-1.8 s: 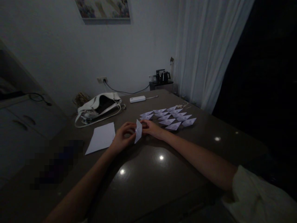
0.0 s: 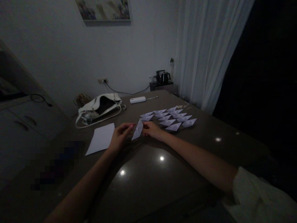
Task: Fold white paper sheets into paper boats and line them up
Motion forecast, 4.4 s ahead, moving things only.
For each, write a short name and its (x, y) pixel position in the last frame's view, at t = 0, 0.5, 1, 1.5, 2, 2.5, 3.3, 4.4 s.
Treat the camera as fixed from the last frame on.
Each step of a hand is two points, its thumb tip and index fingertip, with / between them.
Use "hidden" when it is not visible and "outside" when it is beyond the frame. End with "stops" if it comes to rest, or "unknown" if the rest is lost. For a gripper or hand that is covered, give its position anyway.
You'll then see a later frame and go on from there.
white paper boat: (138, 129) (139, 126) (135, 126) (137, 128) (148, 124) stops
left hand: (134, 127)/(135, 126) (133, 126)/(133, 127) (130, 126)/(128, 127) (133, 129)/(130, 130) (146, 121)/(142, 123) (147, 120)/(144, 122) (133, 121)/(130, 121) (99, 145)/(102, 145)
right hand: (137, 131)/(138, 130) (138, 130)/(139, 127) (144, 130)/(140, 125) (134, 148)/(134, 151) (134, 148)/(133, 149) (134, 148)/(133, 149) (136, 148)/(133, 150) (138, 147)/(134, 152)

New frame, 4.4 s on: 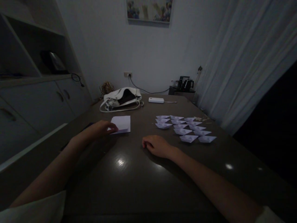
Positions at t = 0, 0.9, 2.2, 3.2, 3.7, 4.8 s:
white paper sheet: (121, 125) (143, 134) (149, 141) (147, 144) (144, 145) (137, 148)
left hand: (116, 131)/(118, 132) (140, 134)/(138, 137) (142, 136)/(144, 129) (140, 137)/(141, 129) (137, 138)/(139, 130) (133, 140)/(137, 133)
right hand: (149, 145)/(144, 148) (146, 133)/(146, 128) (143, 135)/(147, 132) (148, 128)/(150, 134) (148, 129)/(150, 136) (145, 143)/(145, 142)

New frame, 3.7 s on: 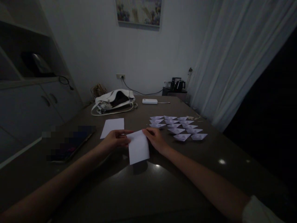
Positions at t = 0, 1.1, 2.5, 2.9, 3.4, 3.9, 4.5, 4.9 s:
white paper sheet: (139, 147) (132, 150) (135, 128) (129, 139) (128, 143) stops
left hand: (131, 140)/(133, 132) (127, 143)/(131, 135) (132, 138)/(130, 131) (128, 129)/(128, 131) (126, 125)/(131, 136) (128, 126)/(128, 136) (128, 128)/(127, 135) (128, 128)/(127, 131)
right hand: (142, 130)/(145, 138) (140, 145)/(140, 144) (142, 131)/(142, 135) (138, 139)/(138, 140) (138, 135)/(140, 138) stops

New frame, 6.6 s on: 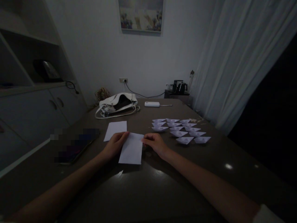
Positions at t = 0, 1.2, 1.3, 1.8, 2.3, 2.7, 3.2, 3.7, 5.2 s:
white paper sheet: (132, 149) (139, 150) (136, 150) (133, 164) (133, 164) (132, 165) (132, 165) stops
left hand: (132, 132)/(131, 141) (133, 147)/(131, 149) (131, 143)/(128, 145) (138, 155)/(141, 153) stops
right hand: (141, 141)/(144, 143) (147, 138)/(149, 142) (147, 143)/(150, 146) (144, 145)/(146, 145) (146, 149)/(146, 149) (144, 156)/(145, 155) (145, 154)/(147, 154) (145, 157)/(148, 157) (139, 172)/(143, 172)

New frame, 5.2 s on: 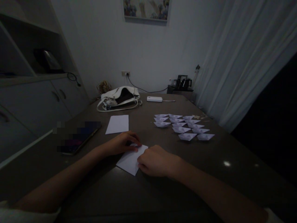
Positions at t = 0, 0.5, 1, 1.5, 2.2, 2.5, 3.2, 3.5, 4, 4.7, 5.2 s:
white paper sheet: (131, 160) (131, 159) (130, 160) (130, 160) (132, 160) (131, 160) (133, 159) (133, 159) (133, 159) (136, 156) (139, 143)
left hand: (138, 150)/(142, 147) (138, 150)/(142, 147) (137, 150)/(142, 147) (138, 150)/(142, 147) (138, 150)/(142, 148) (137, 151)/(141, 147) (138, 150)/(141, 147) (137, 151)/(141, 147) (138, 150)/(141, 147) (137, 148)/(141, 140) (137, 133)/(135, 135)
right hand: (140, 165)/(144, 166) (133, 181)/(138, 178) (142, 160)/(145, 161) (141, 164)/(146, 165) (149, 149)/(152, 150) (146, 154)/(150, 154) (150, 146)/(155, 147) (148, 148)/(153, 148) (151, 144)/(155, 145) (149, 141)/(153, 142) (146, 144)/(141, 129)

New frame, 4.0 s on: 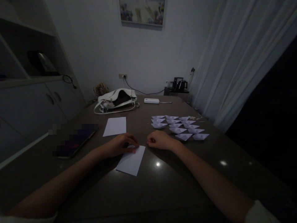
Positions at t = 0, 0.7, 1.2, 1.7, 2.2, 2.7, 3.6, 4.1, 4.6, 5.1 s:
white paper sheet: (131, 160) (135, 157) (137, 144) (136, 143) (140, 143) (140, 146) (134, 151) (133, 152) (134, 151) (136, 147)
left hand: (136, 152)/(139, 148) (135, 150)/(139, 142) (135, 135)/(133, 137) (136, 134)/(137, 137) (138, 138)/(136, 144) (137, 138)/(138, 137) (136, 142)/(135, 144) (135, 143)/(134, 145) (136, 141)/(136, 142) (137, 139)/(135, 140)
right hand: (149, 145)/(153, 146) (147, 142)/(151, 143) (144, 145)/(138, 130) (140, 140)/(143, 140) (141, 135)/(142, 136) (140, 137)/(141, 140) (142, 142)/(142, 143) (142, 144)/(141, 145) (138, 143)/(139, 143) (140, 138)/(140, 140)

